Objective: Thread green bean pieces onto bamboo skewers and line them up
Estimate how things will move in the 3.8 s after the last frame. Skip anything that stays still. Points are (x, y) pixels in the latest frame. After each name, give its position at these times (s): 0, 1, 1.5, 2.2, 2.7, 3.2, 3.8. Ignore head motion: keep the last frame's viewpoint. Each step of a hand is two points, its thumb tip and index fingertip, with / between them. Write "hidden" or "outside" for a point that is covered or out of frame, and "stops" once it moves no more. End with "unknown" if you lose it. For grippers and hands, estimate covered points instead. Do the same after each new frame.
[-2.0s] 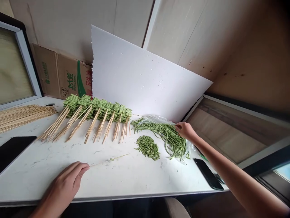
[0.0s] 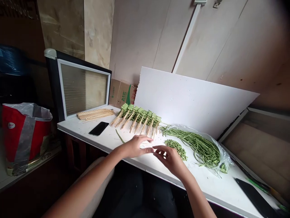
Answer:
long green bean: (124, 142) (130, 147) (127, 152) (127, 150) (126, 151) (127, 151) (124, 152)
left hand: (152, 151)/(154, 141) (162, 151)/(161, 147) (161, 147)/(162, 147) (159, 144)/(159, 145) (159, 145)/(160, 145) (154, 146)/(160, 150) (159, 146)/(159, 145)
right hand: (155, 153)/(153, 149) (171, 145)/(169, 144) (165, 150)/(164, 149) (163, 150)/(161, 148) (163, 149)/(162, 148) (162, 153)/(161, 154) (165, 147)/(165, 149)

